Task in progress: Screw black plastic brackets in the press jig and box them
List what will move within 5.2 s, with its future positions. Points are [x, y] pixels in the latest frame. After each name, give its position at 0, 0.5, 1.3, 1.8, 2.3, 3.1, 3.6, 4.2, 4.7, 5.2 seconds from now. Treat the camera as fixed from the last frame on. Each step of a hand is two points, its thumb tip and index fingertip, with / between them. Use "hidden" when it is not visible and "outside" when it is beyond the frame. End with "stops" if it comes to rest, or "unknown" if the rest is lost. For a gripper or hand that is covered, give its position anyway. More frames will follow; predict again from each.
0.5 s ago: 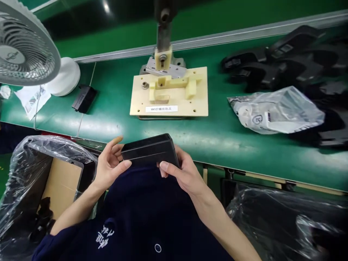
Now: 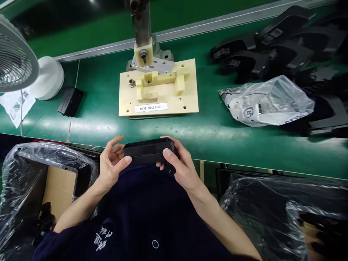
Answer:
black plastic housing: [150, 152] [142, 148] [128, 162] [126, 163] [123, 163] [123, 153] [127, 177] [130, 189] [130, 191] [123, 181]
curved black plastic bracket: hidden hidden hidden outside outside [158, 165] [147, 173] [143, 179] [139, 181] [141, 172]
left hand: [133, 155]/[124, 136] [129, 184]/[130, 178] [125, 153]/[134, 146] unknown
right hand: [164, 146]/[160, 138] [166, 155]/[149, 139] [160, 168]/[162, 156] outside outside [158, 171]/[152, 170] [148, 178]/[150, 178] [153, 179]/[155, 182] [149, 182]/[150, 187] [132, 178]/[136, 175]

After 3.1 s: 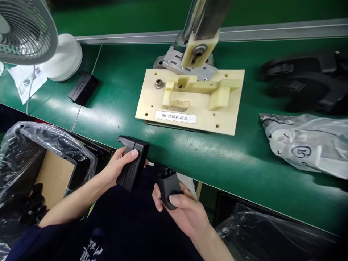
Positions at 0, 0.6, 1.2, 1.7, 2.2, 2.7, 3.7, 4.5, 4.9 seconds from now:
black plastic housing: [132, 163] [131, 192] [129, 200] [128, 202] [123, 192] [147, 160] [262, 205] outside outside
curved black plastic bracket: [170, 187] [150, 188] [144, 191] [139, 192] [142, 186] [172, 155] outside outside outside
left hand: [139, 148]/[144, 158] [135, 164]/[135, 184] [133, 172]/[134, 189] [129, 172]/[132, 192] [128, 170]/[128, 187] [141, 148]/[144, 156] [142, 161]/[151, 156] [142, 146]/[150, 143] [143, 144]/[149, 142]
right hand: [170, 196]/[162, 191] [152, 195]/[154, 195] [156, 195]/[156, 197] [150, 196]/[150, 202] [135, 191]/[139, 188] [143, 181]/[144, 164] [296, 250]/[268, 213] outside outside

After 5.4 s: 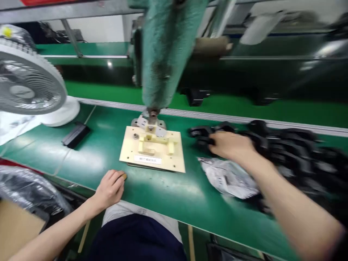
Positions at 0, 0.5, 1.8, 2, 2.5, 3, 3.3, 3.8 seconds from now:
black plastic housing: [76, 135] [76, 135] [81, 133] [75, 154] [101, 205] [100, 217] [98, 237] outside
curved black plastic bracket: [206, 140] [213, 216] [175, 219] [162, 209] [155, 206] [126, 218] [116, 224] [107, 242]
left hand: [121, 180]/[128, 177] [120, 181]/[127, 177] [84, 132]/[78, 132] [80, 147]/[84, 149] [93, 187]/[117, 189] [100, 194]/[106, 203] [105, 201]/[110, 218] [98, 216]/[105, 240]
right hand: [209, 144]/[210, 145] [212, 218]/[206, 231] [175, 221]/[161, 219] [161, 220]/[150, 216] [147, 214]/[141, 210] [121, 225]/[123, 230] [126, 229]/[124, 229] [121, 232]/[122, 238]

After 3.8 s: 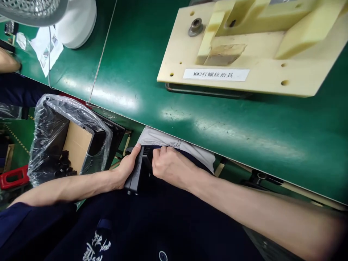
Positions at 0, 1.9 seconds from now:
left hand: [139, 142]/[147, 159] [187, 119]/[189, 110]

